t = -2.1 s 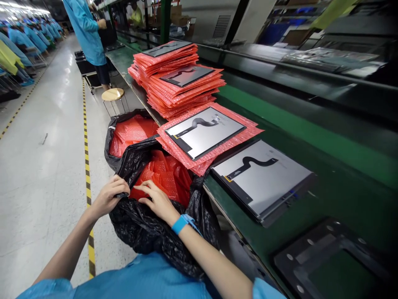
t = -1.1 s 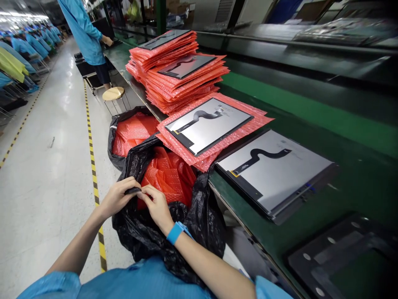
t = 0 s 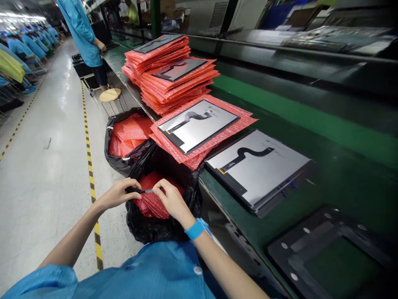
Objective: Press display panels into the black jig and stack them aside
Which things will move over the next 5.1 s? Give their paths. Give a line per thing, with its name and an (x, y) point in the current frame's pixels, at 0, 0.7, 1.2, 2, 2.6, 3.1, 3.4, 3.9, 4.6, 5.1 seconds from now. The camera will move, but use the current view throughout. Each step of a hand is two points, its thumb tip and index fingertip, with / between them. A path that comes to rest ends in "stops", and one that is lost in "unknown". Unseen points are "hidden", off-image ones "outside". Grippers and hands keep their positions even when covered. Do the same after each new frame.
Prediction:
black plastic bag of red bubble sleeves: (163, 199) (164, 201) (157, 195) (152, 193) (151, 193) (151, 192) (150, 196) (138, 204) (160, 184) (160, 184)
stack of display panels: (259, 169) (259, 169) (259, 169) (259, 169) (259, 169) (259, 169) (259, 169) (259, 169) (250, 171) (260, 173)
left hand: (142, 194)/(141, 192) (152, 194)/(152, 195) (108, 182)/(111, 184) (94, 175)/(94, 168) (151, 224)/(147, 219) (145, 201)/(145, 199) (137, 200)/(137, 200) (98, 209)/(99, 201) (251, 150)/(247, 140) (256, 170)/(249, 144)
right hand: (155, 188)/(155, 193) (168, 191)/(166, 191) (141, 241)/(139, 245) (173, 243)/(173, 246) (175, 207)/(176, 212) (185, 194)/(184, 201) (186, 203)/(184, 206) (151, 275)/(149, 250) (352, 231)/(326, 220) (332, 149)/(332, 152)

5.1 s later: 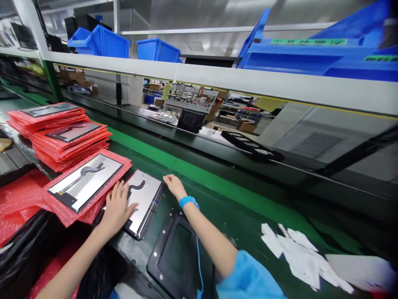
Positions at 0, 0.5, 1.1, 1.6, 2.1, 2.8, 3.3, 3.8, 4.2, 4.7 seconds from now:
stack of display panels: (141, 202) (137, 201) (141, 177) (138, 177) (135, 175) stops
left hand: (135, 202)/(129, 184) (139, 213)/(137, 194) (135, 179)/(133, 173) (135, 183)/(131, 178) (128, 180)/(126, 176) stops
right hand: (161, 177)/(164, 178) (150, 174)/(155, 177) (146, 161)/(159, 161) (143, 196)/(163, 186) (161, 189)/(159, 184) (157, 181)/(155, 181) (160, 177)/(157, 177) (160, 182)/(157, 184) (162, 179)/(160, 180) (160, 177)/(158, 178)

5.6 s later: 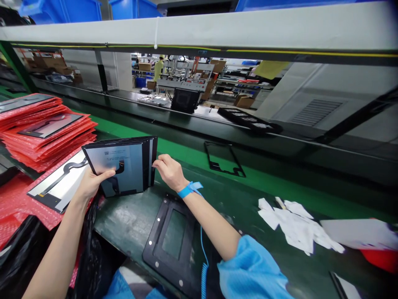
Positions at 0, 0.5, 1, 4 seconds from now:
stack of display panels: (121, 166) (121, 167) (121, 167) (137, 169)
left hand: (114, 172)/(113, 167) (114, 172)/(112, 168) (113, 172)/(112, 167) (137, 174)/(134, 169)
right hand: (155, 164)/(154, 165) (161, 170)/(160, 171) (157, 163)/(156, 164) (266, 239)/(273, 205)

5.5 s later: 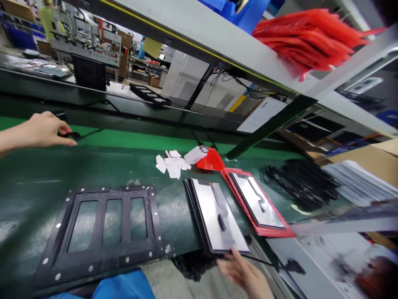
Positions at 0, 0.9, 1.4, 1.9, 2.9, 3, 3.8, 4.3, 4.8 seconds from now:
glossy black display panel: hidden hidden hidden (144, 222) (118, 219) (117, 219) (117, 224) (115, 223) (111, 224)
thin black plastic bezel: (87, 120) (99, 184) (106, 225) hidden hidden hidden hidden hidden hidden

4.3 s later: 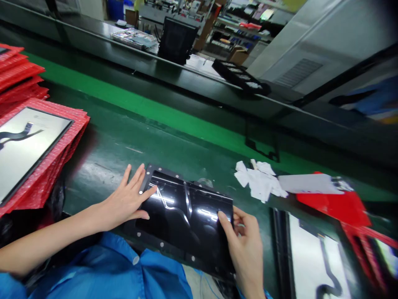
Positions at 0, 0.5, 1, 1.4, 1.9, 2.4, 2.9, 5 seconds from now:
glossy black display panel: (187, 218) (186, 212) (185, 212) (180, 211) (184, 215) (186, 223) (193, 229) (97, 75)
thin black plastic bezel: (262, 141) (262, 141) (262, 141) (262, 141) (262, 141) (262, 141) (262, 141) (212, 240)
left hand: (147, 212)/(158, 187) (153, 191)/(159, 171) (153, 196)/(158, 171) (137, 217)/(147, 191) (149, 218)/(151, 187) (151, 222)/(148, 188) (151, 221)/(151, 195) (152, 233)/(164, 225)
right hand: (223, 211)/(229, 208) (237, 212)/(222, 197) (236, 220)/(220, 202) (224, 258)/(226, 215) (235, 232)/(226, 212) (203, 194)/(190, 180) (204, 192)/(195, 171) unknown

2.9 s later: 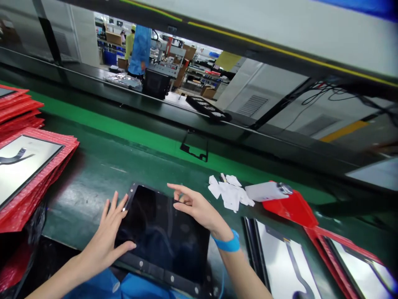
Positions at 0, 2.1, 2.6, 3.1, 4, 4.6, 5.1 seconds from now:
glossy black display panel: (165, 235) (91, 117) stops
thin black plastic bezel: (195, 145) (176, 239) (168, 232) hidden hidden hidden hidden
left hand: (131, 237)/(132, 209) (131, 248)/(143, 239) (129, 253)/(136, 235) (133, 222)/(139, 214) (131, 218)/(139, 198) (126, 209)/(134, 189) (125, 218)/(140, 202)

